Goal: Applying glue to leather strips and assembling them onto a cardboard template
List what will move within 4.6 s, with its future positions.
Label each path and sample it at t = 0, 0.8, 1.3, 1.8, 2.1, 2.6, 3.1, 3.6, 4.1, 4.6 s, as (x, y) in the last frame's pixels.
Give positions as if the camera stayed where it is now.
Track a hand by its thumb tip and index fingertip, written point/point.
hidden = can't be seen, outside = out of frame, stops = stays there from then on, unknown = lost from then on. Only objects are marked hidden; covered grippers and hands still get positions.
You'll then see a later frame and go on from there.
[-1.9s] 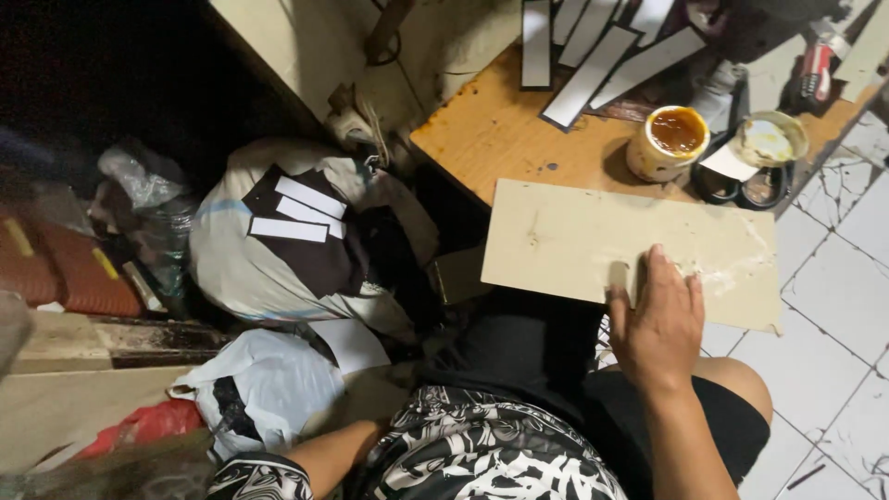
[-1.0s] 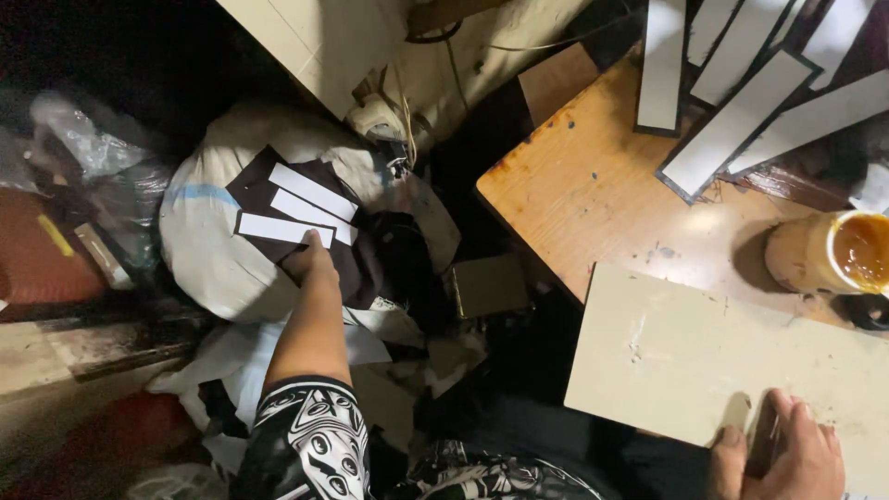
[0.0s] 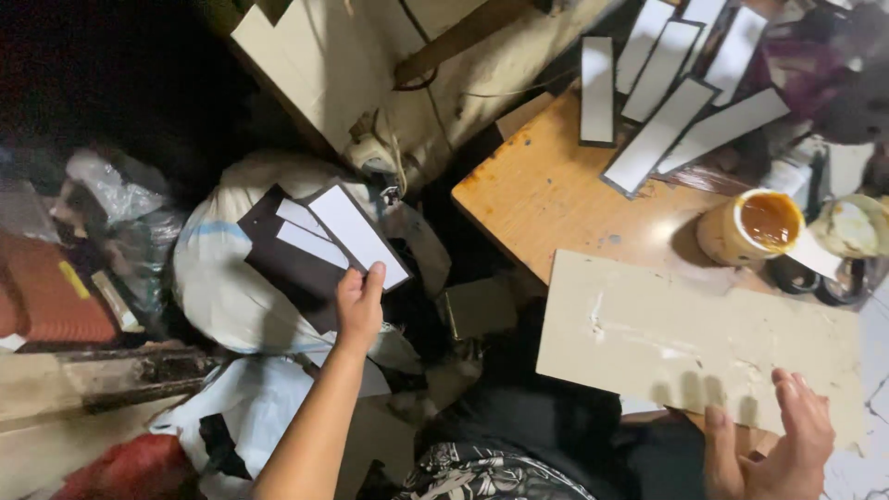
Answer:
white strip with dark leather border: (358, 236) (771, 469) (860, 375) (785, 365) (817, 348) (772, 342) (766, 336) (776, 341) (794, 348) (775, 338)
left hand: (376, 266)/(383, 267) (582, 413)/(590, 394) (634, 300)/(636, 268) (617, 303)/(616, 283) (628, 283)/(627, 264) (614, 294)/(615, 273) (611, 297)/(615, 279) stops
right hand: (718, 406)/(787, 386) (760, 460)/(818, 416) (859, 392)/outside (778, 384)/(862, 355) (816, 374)/outside (784, 368)/(869, 337) (773, 366)/(855, 336) (765, 365)/(853, 336) (747, 363)/(812, 332) (706, 380)/(775, 331)

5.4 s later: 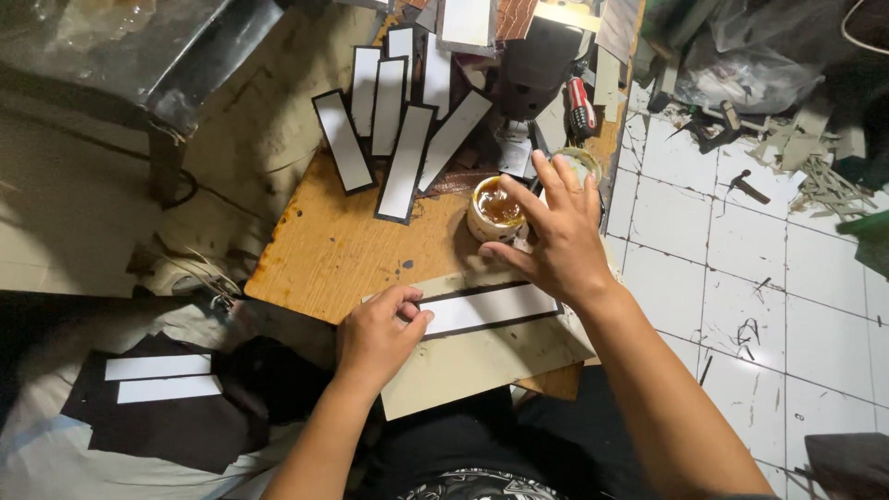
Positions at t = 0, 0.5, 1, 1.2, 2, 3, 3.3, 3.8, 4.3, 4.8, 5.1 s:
right hand: (486, 250)/(502, 184) (555, 306)/(582, 231) (535, 342)/(554, 284) (539, 352)/(549, 282) (548, 398)/(553, 320) (536, 377)/(566, 292) (532, 393)/(559, 314) (487, 262)/(508, 198) (498, 267)/(520, 233) (525, 357)/(551, 305) (521, 355)/(562, 311)

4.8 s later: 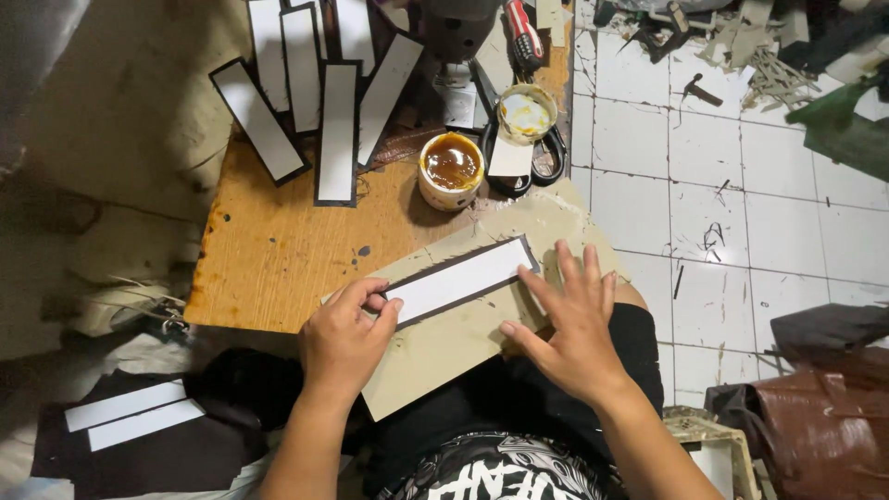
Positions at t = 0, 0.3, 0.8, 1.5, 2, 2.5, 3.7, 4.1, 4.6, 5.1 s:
right hand: (503, 326)/(521, 267) (498, 324)/(533, 269) (472, 347)/(498, 282) (497, 326)/(527, 247) (467, 269)/(492, 189) (430, 227)/(448, 165) (474, 336)/(503, 281) (467, 335)/(494, 280) (423, 364)/(438, 310) (416, 373)/(431, 303)

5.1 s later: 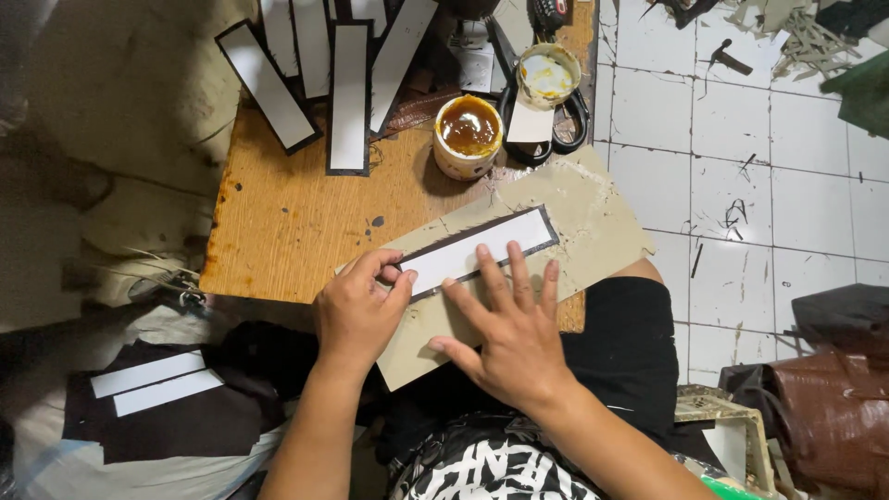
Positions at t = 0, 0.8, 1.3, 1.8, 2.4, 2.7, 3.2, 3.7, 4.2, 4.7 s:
left hand: (408, 273)/(398, 258) (408, 275)/(398, 258) (407, 274)/(399, 256) (405, 273)/(398, 256) (404, 271)/(396, 255) (394, 270)/(391, 254) (384, 267)/(387, 254) stops
right hand: (431, 344)/(446, 274) (511, 285)/(545, 235) (450, 193)/(470, 131) (479, 210)/(495, 176) (445, 330)/(457, 272) (404, 353)/(407, 295) (398, 367)/(406, 287) (414, 398)/(405, 303) (421, 399)/(419, 310) (447, 192)/(462, 133)

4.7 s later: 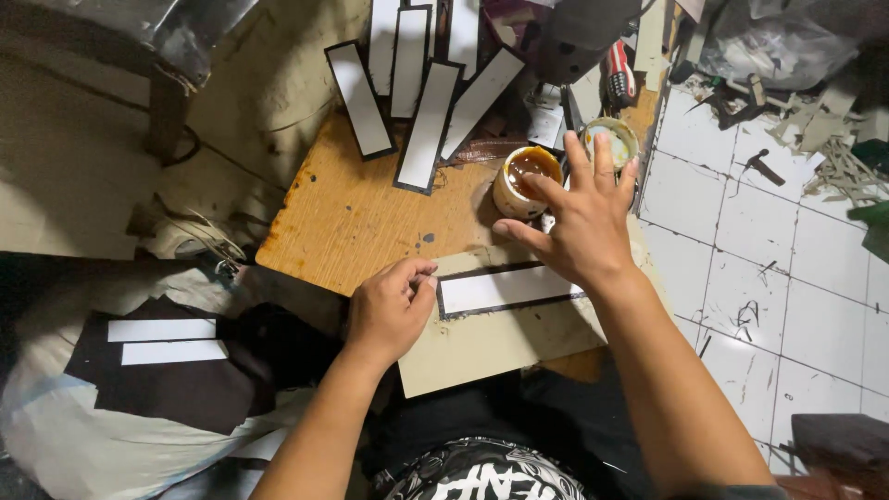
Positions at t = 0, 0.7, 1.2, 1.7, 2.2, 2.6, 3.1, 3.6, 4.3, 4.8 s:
left hand: (426, 281)/(433, 268) (423, 277)/(429, 264) (421, 276)/(427, 263) (418, 279)/(426, 262) (419, 279)/(427, 263) (419, 278)/(426, 261) (420, 276)/(427, 261) (420, 279)/(428, 261) (449, 289)/(443, 267) (481, 282)/(475, 266)
right hand: (502, 227)/(528, 180) (439, 361)/(441, 287) (430, 386)/(435, 290) (499, 255)/(534, 186) (520, 240)/(549, 176) (454, 340)/(450, 286) (434, 360)/(443, 286) (420, 360)/(434, 282) (552, 338)/(590, 284) (529, 254)/(560, 182)

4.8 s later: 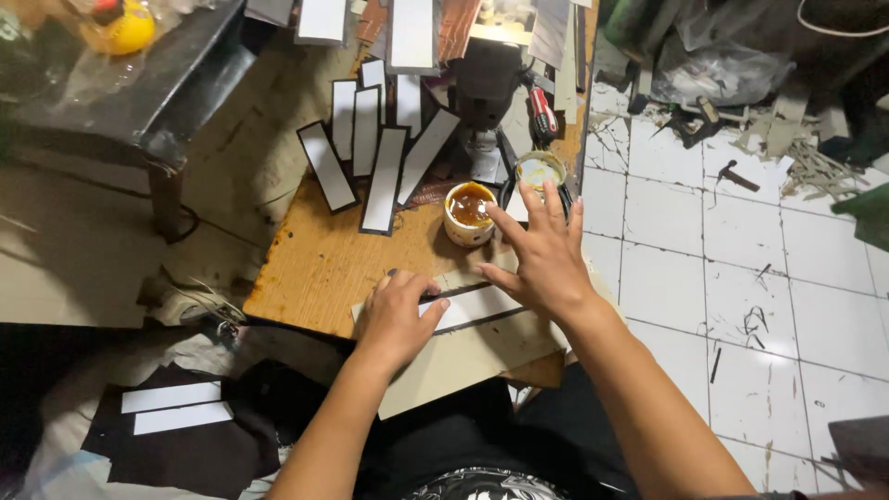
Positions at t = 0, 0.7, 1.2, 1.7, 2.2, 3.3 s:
white strip with dark leather border: (475, 304) (478, 304) (473, 305) (477, 305) (484, 326) (296, 233)
left hand: (442, 306)/(436, 293) (444, 302)/(436, 291) (444, 295)/(437, 297) (458, 301)/(454, 285) (479, 328)/(478, 322) (289, 233)/(275, 224)
right hand: (474, 273)/(490, 208) (490, 270)/(505, 242) (502, 326)/(524, 287) (531, 343)/(556, 300) (530, 353)/(581, 289) (534, 351)/(580, 290)

